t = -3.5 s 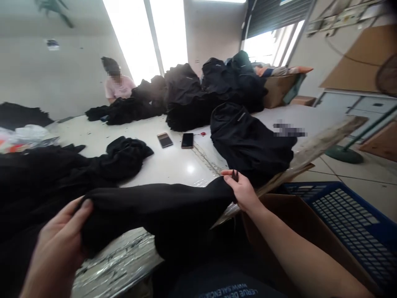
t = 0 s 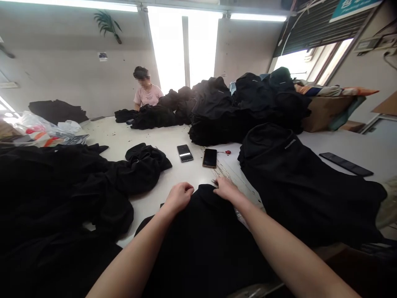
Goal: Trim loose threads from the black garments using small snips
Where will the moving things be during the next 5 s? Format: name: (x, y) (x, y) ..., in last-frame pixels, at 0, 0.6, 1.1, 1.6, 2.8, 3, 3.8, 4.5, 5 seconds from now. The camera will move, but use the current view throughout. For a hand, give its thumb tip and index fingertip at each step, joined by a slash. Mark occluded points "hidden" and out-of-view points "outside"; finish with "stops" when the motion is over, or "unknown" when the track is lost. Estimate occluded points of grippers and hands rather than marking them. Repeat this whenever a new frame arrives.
black fabric garment with white logo: (202, 244) (208, 224) (210, 226) (211, 224) (211, 230) (211, 232) (207, 233) (209, 232) (211, 235)
small red and black thread snips: (216, 181) (228, 182) (225, 183) (216, 190) (232, 190) (232, 190) (227, 187) (216, 190) (215, 192)
left hand: (195, 191)/(196, 194) (201, 193)/(199, 192) (209, 192)/(209, 193) (211, 194)/(213, 192) (211, 196)/(212, 194) (210, 195)/(211, 194) (199, 190)/(205, 188) (203, 192)/(209, 190) (203, 193)/(210, 191)
right hand: (215, 189)/(214, 186) (220, 182)/(219, 181) (222, 186)/(219, 177) (223, 190)/(216, 187) (222, 197)/(221, 193) (223, 197)/(221, 192) (225, 190)/(222, 184) (223, 193)/(216, 189) (222, 194)/(216, 189)

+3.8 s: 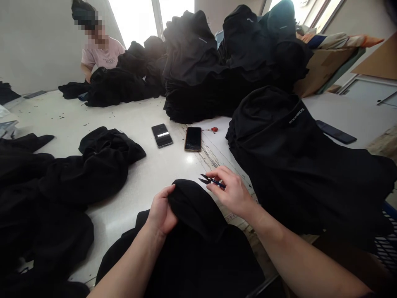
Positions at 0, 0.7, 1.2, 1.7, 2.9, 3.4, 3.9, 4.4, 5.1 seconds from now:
black fabric garment with white logo: (189, 246) (191, 250) (193, 253) (193, 255) (194, 257) (193, 258) (194, 260) (192, 261) (188, 253)
small red and black thread snips: (213, 181) (198, 188) (198, 190) (197, 190) (198, 189) (201, 185) (197, 191) (201, 183) (215, 190)
left hand: (178, 187)/(185, 185) (182, 191)/(190, 188) (182, 194)/(191, 189) (182, 194)/(190, 189) (183, 194)/(186, 190) (184, 194)/(185, 190) (185, 195)/(188, 188) (185, 195)/(187, 189) (177, 191)/(187, 187)
right hand: (210, 185)/(206, 178) (207, 190)/(198, 186) (207, 192)/(198, 187) (208, 193)/(197, 189) (206, 190)/(196, 189) (211, 186)/(201, 187) (204, 190)/(196, 190) (209, 183)/(201, 185) (211, 194)/(206, 182)

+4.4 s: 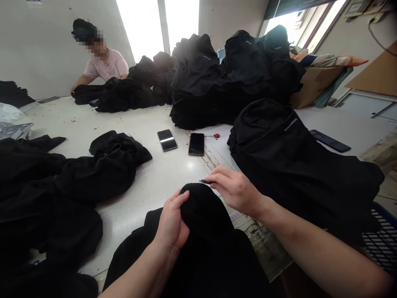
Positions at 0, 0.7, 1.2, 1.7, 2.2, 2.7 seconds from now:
black fabric garment with white logo: (198, 251) (193, 247) (194, 247) (194, 247) (194, 248) (185, 253)
small red and black thread snips: (207, 181) (218, 188) (214, 192) (208, 188) (209, 190) (230, 194)
left hand: (192, 192)/(193, 187) (183, 190)/(192, 187) (184, 191)/(193, 187) (184, 190)/(194, 187) (184, 190)/(194, 187) (158, 181)/(157, 172)
right hand: (214, 181)/(207, 183) (215, 193)/(210, 181) (213, 193)/(205, 187) (213, 191)/(204, 188) (215, 190)/(205, 189) (221, 200)/(226, 199)

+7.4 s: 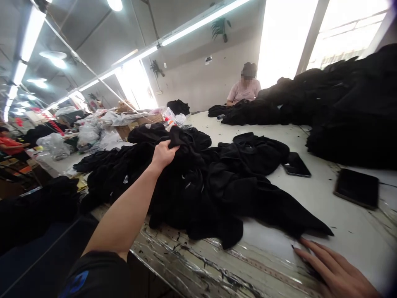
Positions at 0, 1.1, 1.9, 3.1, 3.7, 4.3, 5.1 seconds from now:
black fabric garment with white care tag: (183, 153) outside outside outside outside outside outside
small red and black thread snips: (300, 246) outside hidden outside outside outside outside
left hand: (179, 146)/(177, 146) outside (324, 252)/(291, 210) outside outside outside outside
right hand: (318, 275)/(294, 250) outside unknown

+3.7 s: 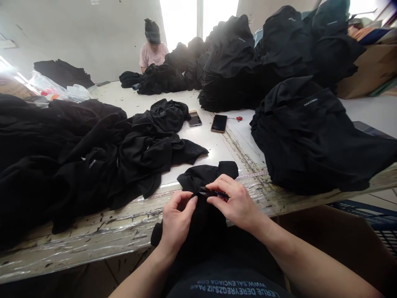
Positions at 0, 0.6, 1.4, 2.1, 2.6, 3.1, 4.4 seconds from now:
black fabric garment with white care tag: (200, 205) (201, 200) (201, 205) (177, 196) (186, 195) (174, 184) (201, 193)
small red and black thread snips: (213, 194) (210, 197) (240, 174) (246, 159) (224, 172) (275, 155) (245, 180)
left hand: (196, 198)/(196, 198) (196, 202)/(199, 201) (194, 206)/(197, 204) (157, 150)/(154, 148) (179, 182)/(175, 182) (117, 130)/(118, 133) (185, 171)/(186, 168)
right hand: (209, 196)/(205, 191) (210, 200)/(206, 197) (228, 175)/(226, 171) (237, 160)/(236, 167) (223, 173)/(225, 174) (257, 149)/(257, 162) (237, 179)/(236, 177)

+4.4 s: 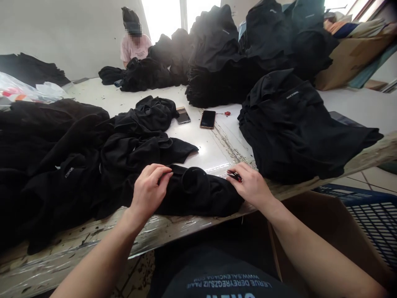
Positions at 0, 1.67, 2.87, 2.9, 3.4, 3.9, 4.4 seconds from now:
black fabric garment with white care tag: (192, 192) (178, 213) (191, 185) (191, 185) (190, 196) (188, 206) (188, 206)
small red and black thread snips: (234, 175) hidden (266, 166) (267, 164) (204, 191) (204, 187) (191, 182)
right hand: (227, 175)/(226, 174) (195, 264)/(182, 252) (247, 164)/(249, 160) (246, 163)/(248, 159) (205, 191)/(200, 188) (202, 191)/(197, 181) (196, 182)/(192, 182)

